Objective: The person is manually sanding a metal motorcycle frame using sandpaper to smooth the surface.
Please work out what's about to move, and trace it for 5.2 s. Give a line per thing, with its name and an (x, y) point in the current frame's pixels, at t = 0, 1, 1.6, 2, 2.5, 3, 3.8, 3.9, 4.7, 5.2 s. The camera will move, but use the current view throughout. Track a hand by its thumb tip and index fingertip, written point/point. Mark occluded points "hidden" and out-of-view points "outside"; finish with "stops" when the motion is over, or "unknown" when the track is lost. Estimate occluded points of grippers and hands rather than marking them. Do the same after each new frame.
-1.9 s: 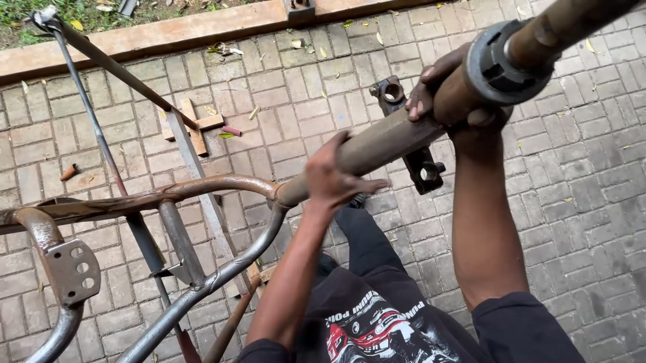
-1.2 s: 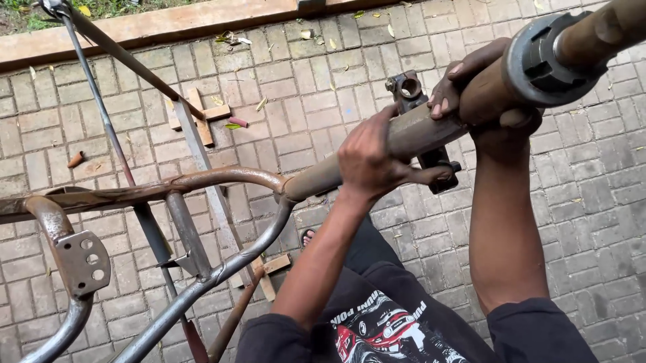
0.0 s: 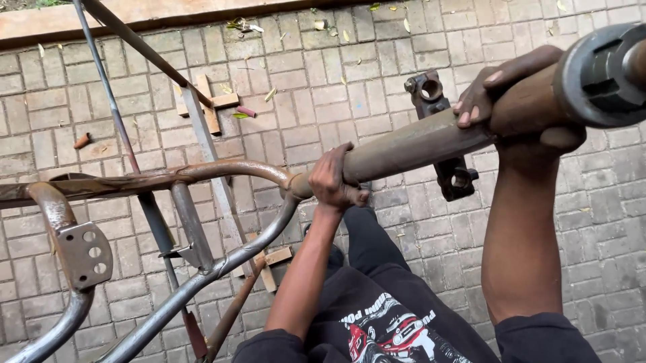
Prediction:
small reddish-brown sandpaper piece: hidden (307, 187) (314, 188) (301, 194) (302, 202) (302, 202) (302, 202) (305, 204) (304, 200) (307, 205)
left hand: (367, 198)/(349, 147) (303, 169)/(319, 166) (308, 158)/(331, 155) (290, 169)/(299, 155) (292, 178)/(291, 162) (291, 178)/(290, 163) (298, 183)/(288, 164) (300, 188)/(285, 164) (299, 183)/(284, 163) (301, 189)/(280, 167)
right hand: (552, 136)/(496, 82) (539, 138)/(483, 82) (543, 141)/(484, 83) (543, 140)/(479, 80) stops

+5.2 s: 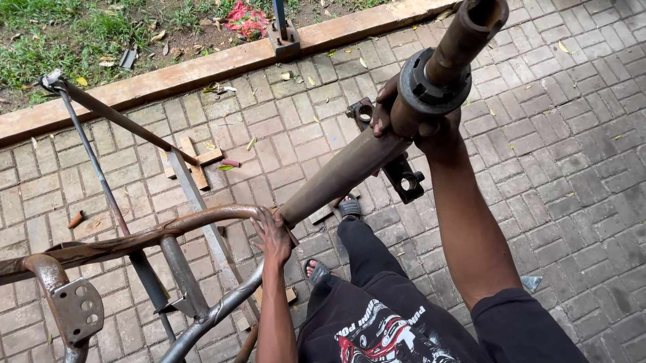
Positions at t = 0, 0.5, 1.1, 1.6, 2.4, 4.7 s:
small reddish-brown sandpaper piece: (291, 236) (292, 233) (275, 224) (266, 228) (266, 215) (268, 210)
left hand: (281, 221)/(261, 205) (285, 234)/(266, 207) (279, 217)/(270, 215) (262, 230)/(263, 221) (271, 214)/(272, 202) (271, 215)/(268, 217)

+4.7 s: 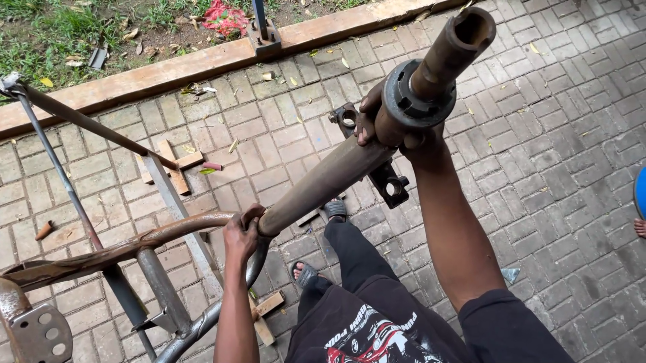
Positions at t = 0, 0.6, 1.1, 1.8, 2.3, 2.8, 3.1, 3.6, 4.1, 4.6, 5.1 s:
small reddish-brown sandpaper piece: (250, 214) (251, 212) (258, 204) (254, 210) (230, 215) (235, 215) (247, 221) (249, 214) (247, 221) (243, 223) (249, 218)
left hand: (254, 219)/(251, 221) (254, 216)/(247, 220) (263, 212)/(260, 213) (258, 214)/(262, 212) (233, 219)/(230, 214) (239, 218)/(241, 207) (251, 228)/(249, 224) (252, 221)/(247, 220) (252, 226)/(251, 219) (250, 222)/(244, 214) (252, 220)/(246, 212)
right hand: (410, 146)/(361, 104) (410, 149)/(360, 106) (399, 148)/(354, 105) (399, 141)/(361, 101) (415, 133)/(373, 99) (417, 133)/(376, 97) (417, 132)/(376, 96) (418, 135)/(374, 99) stops

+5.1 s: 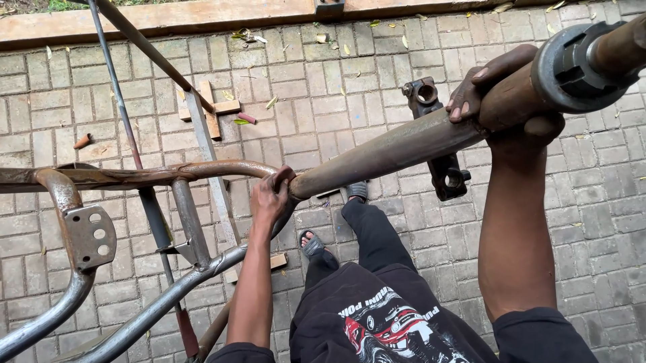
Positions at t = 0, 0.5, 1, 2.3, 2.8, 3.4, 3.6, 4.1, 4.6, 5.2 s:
small reddish-brown sandpaper piece: (282, 176) (284, 179) (281, 179) (295, 206) (295, 206) (303, 205) (314, 209) (331, 219) (324, 215) (290, 201)
left hand: (285, 179)/(280, 170) (288, 182)/(281, 173) (286, 182)/(283, 174) (298, 197)/(290, 198) (294, 196)/(294, 199) (296, 195)/(294, 200) (309, 197)/(316, 210) (320, 203)/(316, 217) (319, 205)/(322, 212) (295, 197)/(298, 205)
right hand: (532, 127)/(485, 78) (538, 128)/(486, 81) (534, 128)/(486, 80) (538, 122)/(487, 75) (539, 121)/(487, 74) (541, 121)/(486, 75) (539, 121)/(486, 76) (535, 123)/(484, 75) (538, 120)/(486, 75) (548, 119)/(491, 75)

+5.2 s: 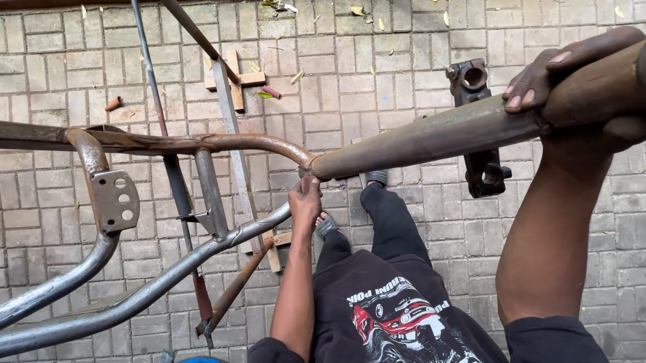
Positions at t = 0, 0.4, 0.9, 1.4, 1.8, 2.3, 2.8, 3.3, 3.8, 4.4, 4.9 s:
left hand: (314, 180)/(317, 188) (310, 179)/(302, 179) (312, 177)/(314, 180) (309, 179)/(315, 186) (313, 182)/(320, 184) (310, 179)/(310, 179) (313, 180)/(318, 184) (309, 178)/(311, 180) (314, 180)/(310, 178) (319, 182)/(318, 180) (308, 177)/(310, 180)

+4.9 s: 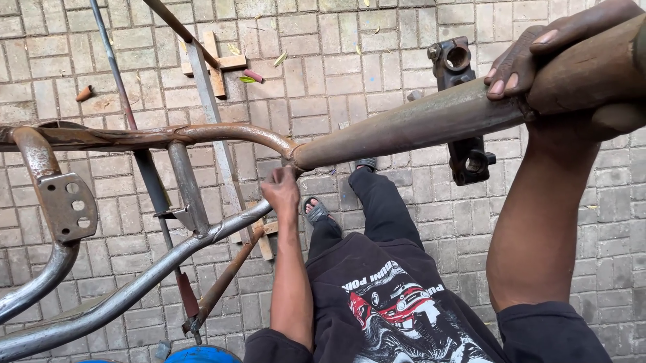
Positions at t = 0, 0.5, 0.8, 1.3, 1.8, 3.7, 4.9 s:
left hand: (289, 167)/(292, 170) (295, 167)/(299, 173) (277, 164)/(280, 170) (325, 148)/(332, 136) (330, 137)/(334, 132) outside outside
right hand: (622, 116)/(538, 46) (611, 94)/(535, 45) (607, 111)/(539, 44) (621, 98)/(546, 49) (605, 107)/(543, 44) outside outside

